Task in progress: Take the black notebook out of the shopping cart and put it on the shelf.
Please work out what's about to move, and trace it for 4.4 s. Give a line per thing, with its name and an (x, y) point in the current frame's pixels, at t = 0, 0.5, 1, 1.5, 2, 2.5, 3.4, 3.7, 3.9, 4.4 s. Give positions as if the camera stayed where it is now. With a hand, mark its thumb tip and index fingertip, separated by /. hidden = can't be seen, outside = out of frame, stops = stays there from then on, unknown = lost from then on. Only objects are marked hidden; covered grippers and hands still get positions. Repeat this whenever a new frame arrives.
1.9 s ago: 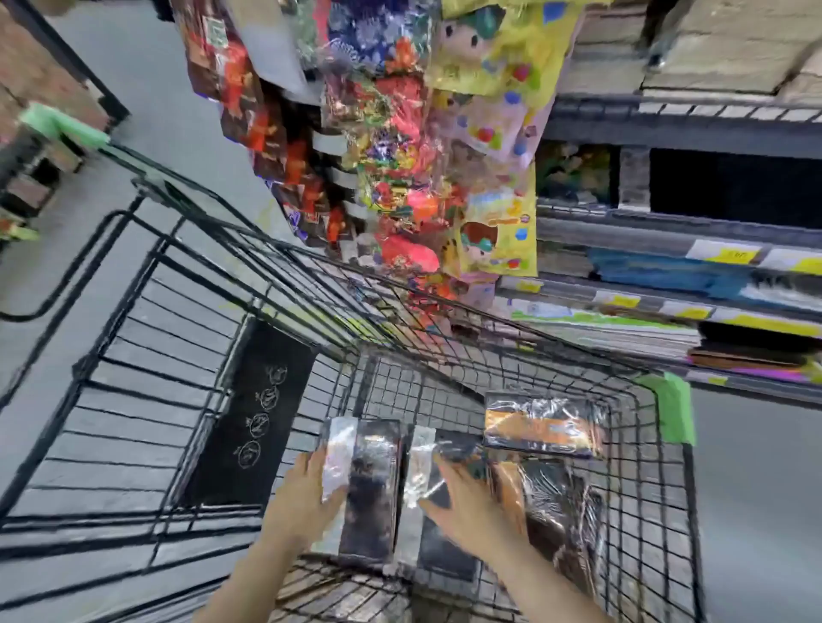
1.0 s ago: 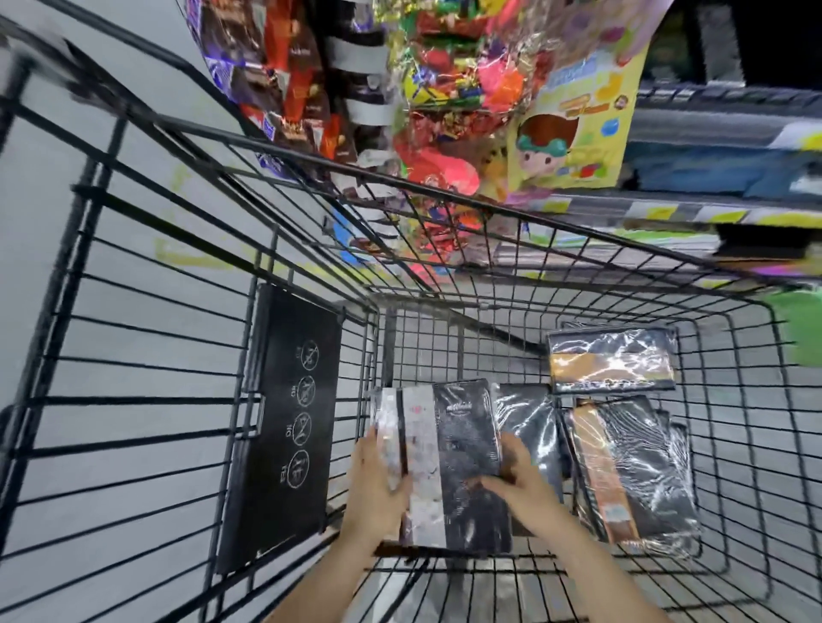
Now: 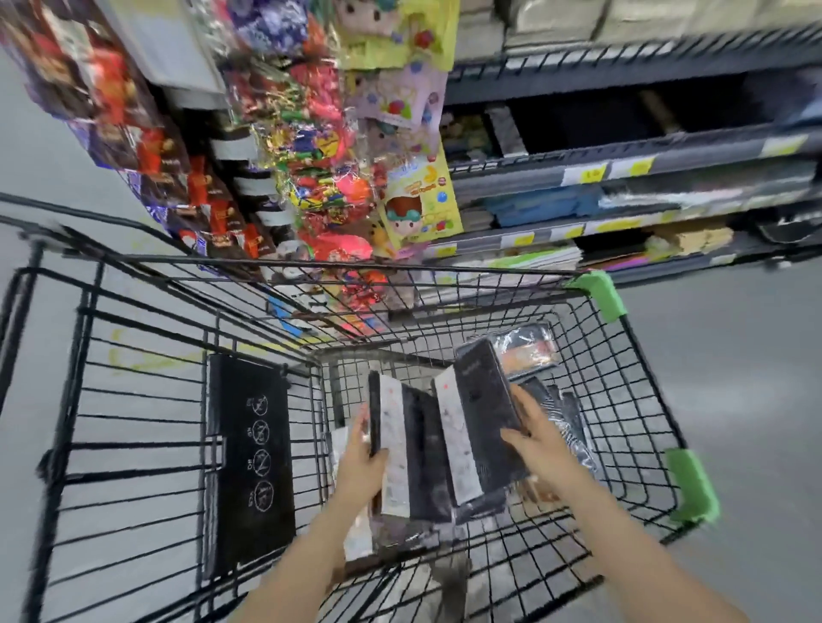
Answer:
black notebook with white label band: (478, 421) (692, 402) outside outside (783, 152) (617, 126) (569, 121) (573, 119) (573, 119) hidden
black notebook with white label band: (411, 447) (530, 409) (772, 380) (731, 294) (630, 212) (547, 204) (527, 201) (531, 201) (542, 187) (555, 153)
left hand: (387, 451)/(368, 401) (500, 395)/(487, 348) (746, 367)/(732, 323) (707, 286)/(694, 259) (609, 212)/(589, 191) (525, 214)/(516, 191) (500, 209)/(497, 182) (507, 208)/(499, 182) (514, 199)/(506, 172) (539, 178)/(514, 169)
right hand: (498, 431)/(502, 381) (725, 414)/(736, 362) outside outside (800, 159)/(789, 137) (631, 123)/(625, 109) (567, 141)/(544, 134) (573, 143)/(547, 135) (578, 158)/(563, 145) (593, 172)/(582, 146)

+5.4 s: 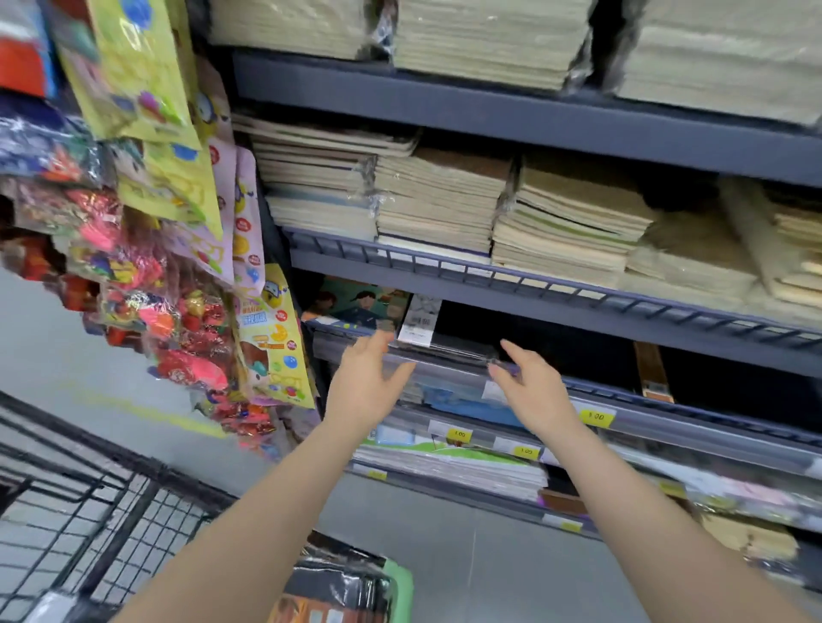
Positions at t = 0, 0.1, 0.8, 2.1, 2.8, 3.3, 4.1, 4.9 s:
left hand: (410, 358)/(392, 332) (419, 378)/(399, 345) outside outside outside outside/(22, 619) outside/(32, 602) outside/(24, 613)
right hand: (489, 361)/(501, 331) (499, 385)/(512, 340) outside outside outside outside outside/(99, 615) outside

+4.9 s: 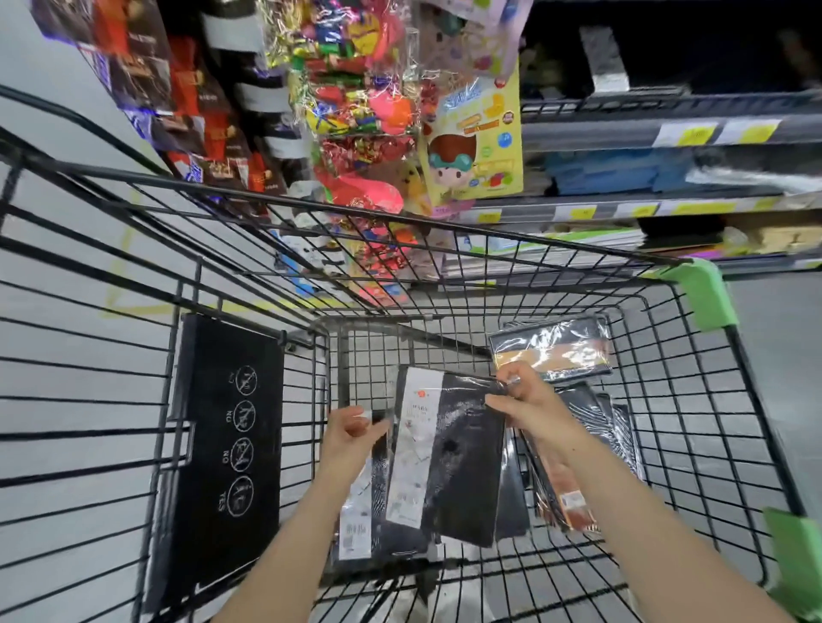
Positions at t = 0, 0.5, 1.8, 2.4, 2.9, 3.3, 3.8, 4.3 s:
black notebook with white label band: (446, 453) (447, 449) (448, 451) (552, 472) outside outside outside outside
black notebook with white label band: (370, 501) (370, 501) (374, 488) (399, 498) (806, 557) outside outside (790, 210)
left hand: (393, 419)/(372, 408) (420, 427)/(411, 424) (358, 483)/(345, 435) (374, 459)/(372, 393) (713, 466)/(704, 381) outside outside/(808, 225) (732, 199)/(706, 157)
right hand: (482, 398)/(491, 380) (475, 456)/(490, 417) (460, 470)/(484, 416) (587, 476)/(584, 415) outside outside outside outside

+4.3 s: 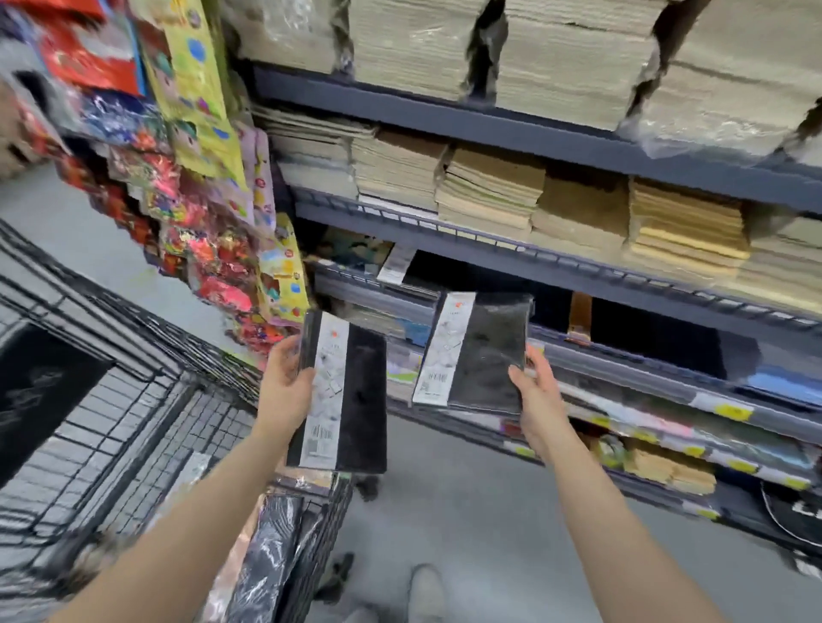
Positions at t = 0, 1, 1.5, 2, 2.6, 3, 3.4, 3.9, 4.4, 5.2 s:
black notebook with white label band: (474, 352) (409, 283) (408, 266) (408, 266) hidden hidden hidden hidden hidden hidden
black notebook with white label band: (339, 393) (333, 353) (338, 353) (387, 353) (414, 294) (420, 272) stops
left hand: (312, 372)/(306, 339) (303, 334)/(301, 309) (308, 335)/(306, 313) (354, 326)/(349, 304) (371, 321)/(368, 306) (383, 267)/(378, 256) (373, 268)/(364, 254) (262, 347)/(262, 308) (78, 593)/(109, 519) outside/(13, 542)
right hand: (507, 368)/(519, 340) (424, 319)/(430, 294) (425, 306)/(441, 284) (425, 412)/(421, 384) (447, 333)/(459, 314) (448, 282)/(460, 273) (445, 284)/(458, 266) (349, 374)/(374, 332) (197, 616)/(237, 531) outside/(132, 584)

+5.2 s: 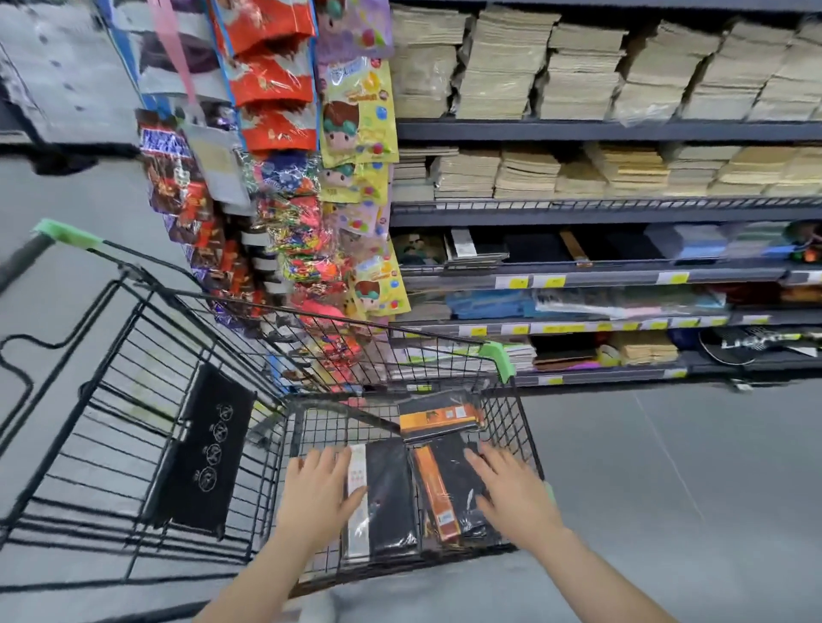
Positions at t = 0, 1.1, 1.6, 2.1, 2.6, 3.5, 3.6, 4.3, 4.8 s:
black notebook with white 25K band: (381, 498) (381, 498) (314, 474) (291, 473) (301, 454) (562, 416) (601, 423) (637, 371) (563, 307)
black notebook with white 25K band: hidden hidden (361, 466) (343, 483) (342, 458) (721, 514) (785, 539) (803, 424) (686, 297)
left hand: (364, 476)/(336, 480) (363, 507)/(354, 459) (299, 476)/(293, 430) (281, 473)/(278, 431) (294, 443)/(298, 408) (551, 392)/(559, 353) (592, 399)/(599, 361) (637, 348)/(633, 323) (553, 294)/(544, 273)
right hand: (474, 486)/(463, 440) (387, 487)/(395, 459) (370, 490)/(381, 460) (357, 519)/(376, 499) (364, 478)/(375, 448) (756, 521)/(749, 482) outside/(815, 506) outside (706, 300)/(697, 287)

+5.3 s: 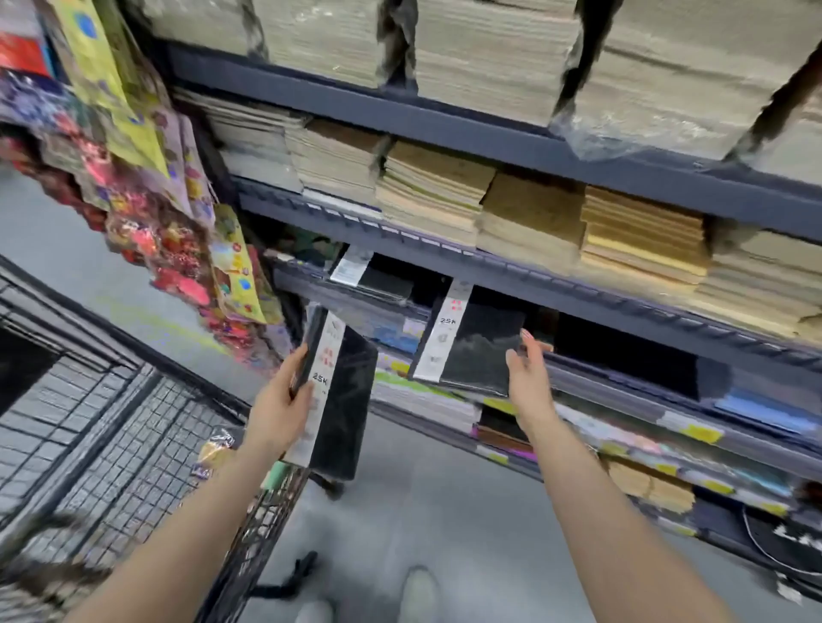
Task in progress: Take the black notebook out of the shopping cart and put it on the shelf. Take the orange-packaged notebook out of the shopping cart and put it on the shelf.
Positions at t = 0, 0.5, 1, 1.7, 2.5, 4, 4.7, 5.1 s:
black notebook with white 25K band: (331, 392) (347, 382) (367, 380) (413, 407) (470, 333) (470, 303) stops
black notebook with white 25K band: (470, 339) (472, 319) (477, 304) (476, 307) hidden hidden hidden hidden
left hand: (310, 382)/(307, 345) (328, 374)/(326, 339) (345, 371)/(343, 338) (387, 392)/(388, 361) (381, 324)/(392, 282) (327, 485)/(323, 430) outside outside
right hand: (510, 348)/(519, 327) (466, 356)/(475, 326) (500, 338)/(477, 305) (463, 433)/(478, 402) (495, 379)/(512, 355) (417, 546)/(459, 476) outside outside

